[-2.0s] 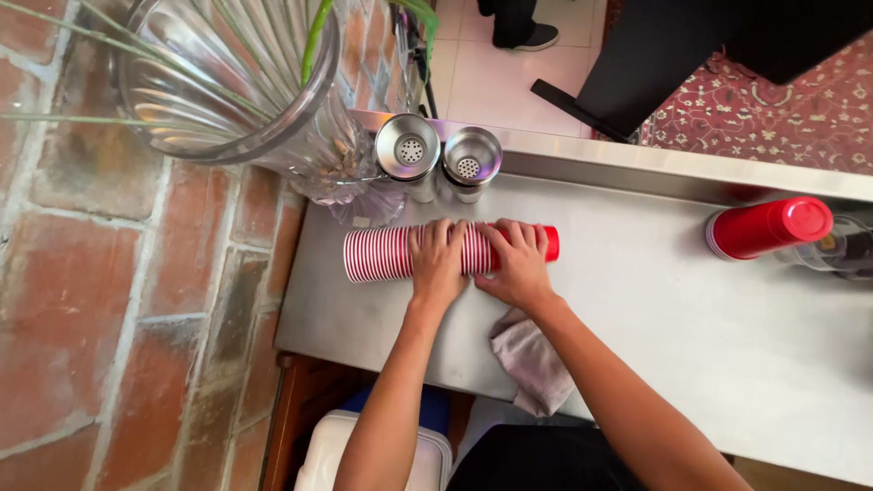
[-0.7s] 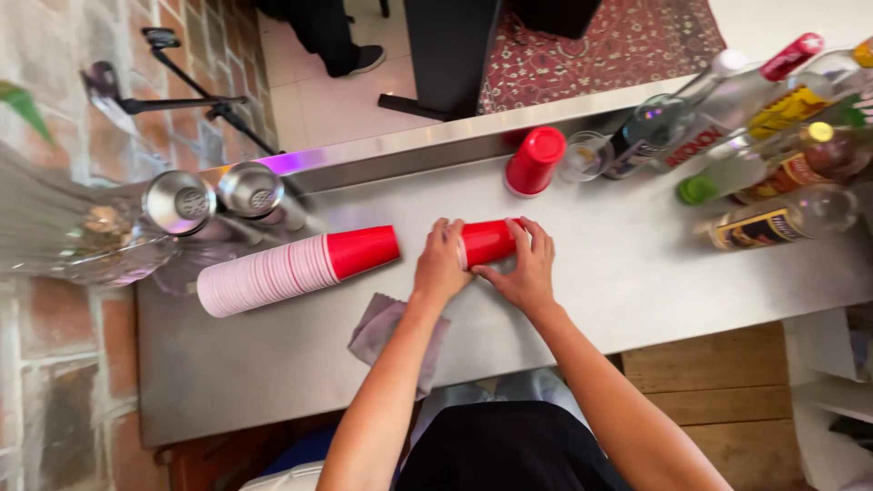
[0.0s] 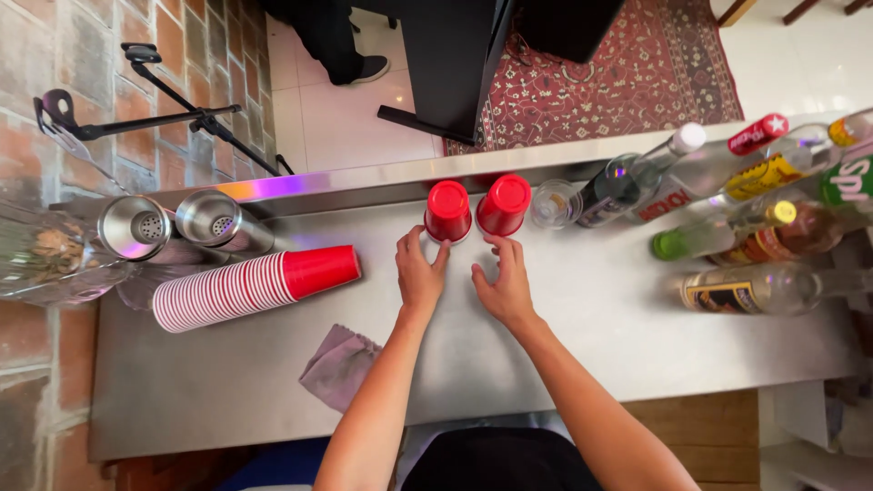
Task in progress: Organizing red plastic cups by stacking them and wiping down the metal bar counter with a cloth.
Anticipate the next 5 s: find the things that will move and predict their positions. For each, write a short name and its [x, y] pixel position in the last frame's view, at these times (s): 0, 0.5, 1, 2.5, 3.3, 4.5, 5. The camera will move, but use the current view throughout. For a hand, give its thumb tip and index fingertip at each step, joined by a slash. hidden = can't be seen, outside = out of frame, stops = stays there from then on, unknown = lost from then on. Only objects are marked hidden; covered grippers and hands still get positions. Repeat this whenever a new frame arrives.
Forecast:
long stack of red plastic cups: [256, 286] [255, 286] [277, 291] [237, 289] [237, 289] [241, 292] [248, 325]
short stack of red plastic cups: hidden hidden hidden [451, 279] [391, 253] [381, 218] [381, 218]
left hand: [451, 245]/[424, 225] [330, 282]/[329, 274] [286, 296]/[271, 269] [411, 255]/[417, 247] [393, 256]/[373, 238] [257, 281]/[243, 261] [257, 316]/[269, 301]
right hand: [476, 269]/[488, 237] [399, 275]/[401, 260] [292, 303]/[285, 264] [453, 304]/[479, 256] [394, 275]/[399, 224] [303, 304]/[293, 262] [291, 351]/[281, 293]

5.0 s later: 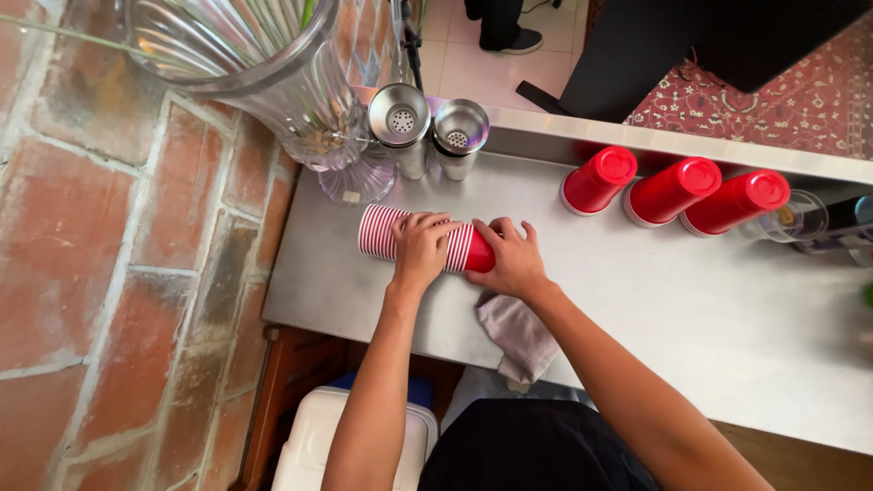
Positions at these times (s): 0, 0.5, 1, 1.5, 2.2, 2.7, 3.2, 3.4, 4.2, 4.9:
long stack of red plastic cups: [436, 241] [445, 253] [450, 255] [451, 250] [414, 233] [422, 201] [422, 201] [422, 201] [422, 201] [423, 189]
short stack of red plastic cups: hidden hidden hidden hidden [551, 254] [616, 273] [681, 267] [688, 265] [546, 219] [541, 159]
left hand: [445, 236]/[461, 225] [459, 261]/[462, 239] [461, 260]/[464, 239] [466, 261]/[466, 238] [438, 235]/[439, 214] [597, 260]/[598, 239] [624, 241]/[639, 239] [652, 259]/[667, 241] [575, 232]/[533, 197] [494, 201]/[493, 175]
right hand: [470, 278]/[476, 221] [461, 277]/[468, 221] [464, 280]/[470, 228] [469, 279]/[474, 227] [515, 274]/[527, 223] [573, 283]/[598, 232] [697, 284]/[762, 239] [693, 284]/[739, 231] [588, 251]/[607, 215] [523, 216]/[529, 185]

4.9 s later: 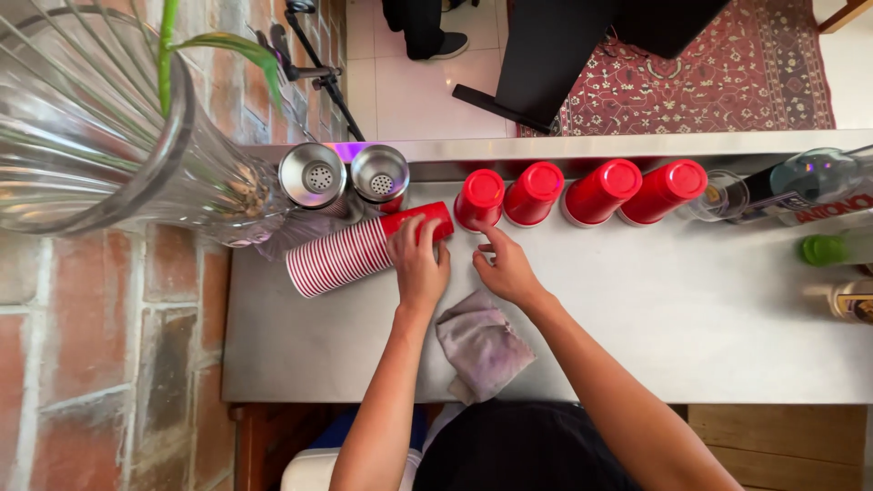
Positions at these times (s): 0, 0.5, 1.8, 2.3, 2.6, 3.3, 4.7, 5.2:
long stack of red plastic cups: [368, 248] [374, 263] [599, 271] [651, 272] [634, 276] [545, 263] [459, 260] [358, 278]
short stack of red plastic cups: hidden hidden hidden hidden [757, 279] [699, 284] [582, 244] [482, 249]
left hand: [443, 244]/[436, 220] [411, 282]/[393, 225] [629, 291]/[635, 252] [676, 294]/[683, 252] [673, 301]/[666, 250] [646, 293]/[655, 255] [523, 272]/[507, 225] [399, 277]/[384, 248]
right hand: [475, 254]/[475, 222] [445, 262]/[440, 230] [636, 288]/[649, 257] [684, 286]/[691, 257] [715, 279]/[723, 256] [676, 307]/[685, 249] [572, 257]/[607, 219] [472, 272]/[505, 231]

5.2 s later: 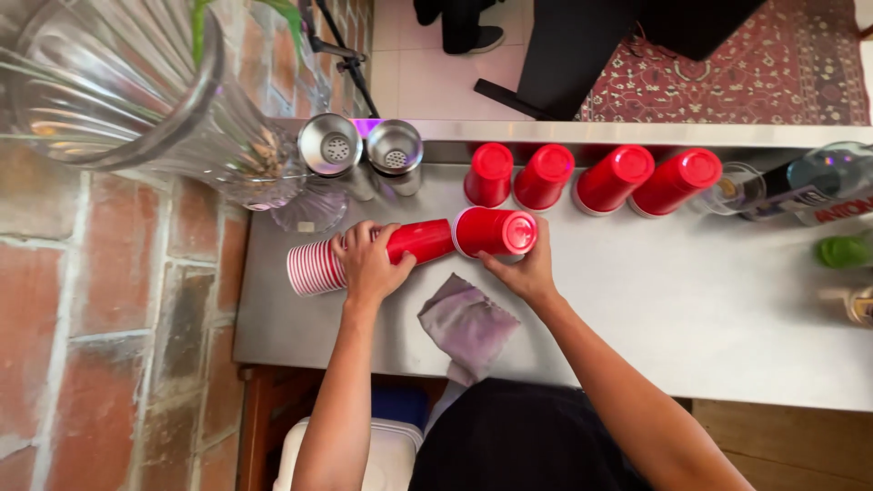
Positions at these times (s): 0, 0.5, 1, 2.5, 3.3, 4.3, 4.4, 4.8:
long stack of red plastic cups: [370, 255] [319, 257] stops
short stack of red plastic cups: [488, 176] [488, 176] [499, 174] [525, 173] stops
short stack of red plastic cups: [494, 232] [446, 213] [445, 176] [472, 172] stops
clear plastic cup: [730, 188] [730, 188] [730, 188] [720, 187] [772, 236] [805, 237] stops
left hand: [410, 255]/[397, 226] [415, 218]/[410, 200] [452, 178]/[449, 158] [720, 212]/[722, 203] [798, 239]/[798, 223] [751, 249]/[759, 236] [716, 246]/[725, 231] [566, 256]/[566, 240]
right hand: [482, 255]/[518, 215] [458, 236]/[472, 202] [484, 203]/[481, 186] [724, 211]/[733, 193] [809, 260]/[819, 254] [778, 263]/[794, 254] [756, 259]/[767, 249] [624, 257]/[623, 247]

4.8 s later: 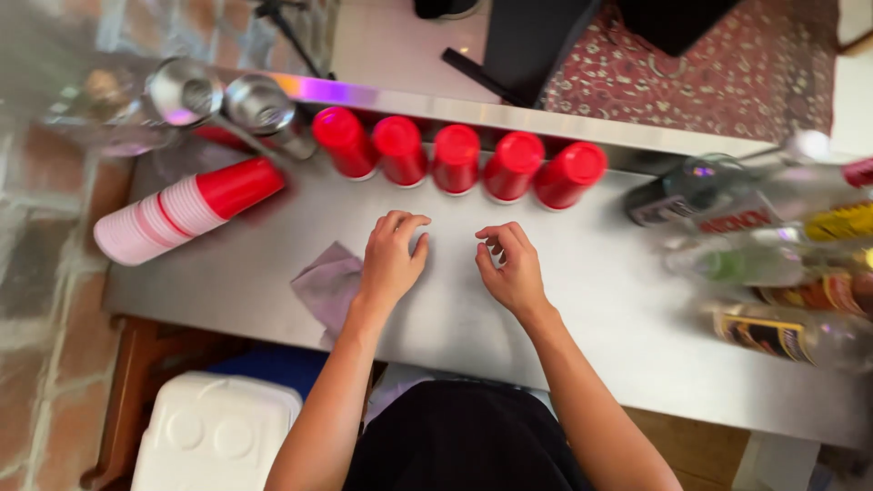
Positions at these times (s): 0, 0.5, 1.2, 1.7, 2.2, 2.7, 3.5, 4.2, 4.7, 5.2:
long stack of red plastic cups: [188, 209] [188, 209] [263, 253] [309, 238] [354, 239] [320, 217] [323, 182] [323, 182] [323, 182] [315, 181]
short stack of red plastic cups: hidden hidden hidden hidden hidden [465, 250] [578, 220] [569, 182] [568, 170] [568, 170]
left hand: [426, 239]/[427, 222] [274, 253]/[240, 219] [283, 277]/[261, 218] [320, 271]/[314, 205] [354, 274]/[370, 207] [402, 234]/[404, 212] [534, 198]/[544, 182] [544, 182]/[550, 168] [431, 209]/[433, 200] [309, 188]/[296, 158]
right hand: [481, 247]/[480, 237] [332, 240]/[324, 214] [291, 257]/[290, 213] [337, 252]/[358, 211] [369, 254]/[405, 224] [431, 258]/[475, 229] [553, 233]/[631, 202] [546, 203]/[586, 166] [482, 231]/[491, 220] [332, 201]/[350, 164]

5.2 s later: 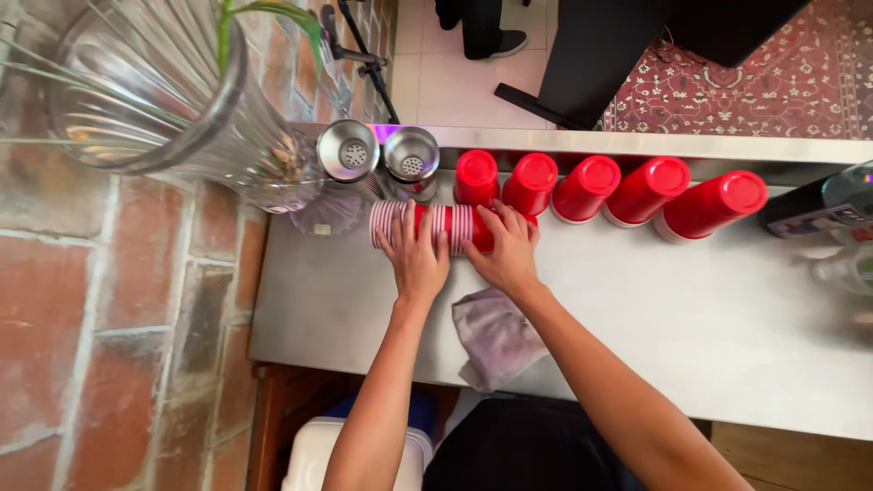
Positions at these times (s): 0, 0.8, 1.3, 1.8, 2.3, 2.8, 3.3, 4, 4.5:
long stack of red plastic cups: [450, 228] [459, 245] [447, 237] [458, 214] [458, 214] [458, 214] [453, 219] [461, 237] [477, 239]
short stack of red plastic cups: hidden hidden [554, 257] [595, 252] [625, 204] [627, 178] [642, 179] stops
left hand: [444, 234]/[430, 207] [461, 245]/[454, 225] [466, 229]/[468, 214] [561, 241]/[565, 219] [602, 191]/[616, 176] [612, 176]/[615, 145] [497, 227]/[502, 208] [442, 237]/[440, 226] [472, 236]/[475, 224]
right hand: [466, 245]/[482, 208] [465, 265]/[488, 225] [525, 267]/[559, 233] [618, 268]/[678, 235] [645, 221]/[717, 155] [651, 178]/[687, 126] [559, 228]/[556, 217] [459, 251]/[479, 247] [475, 250]/[497, 237]

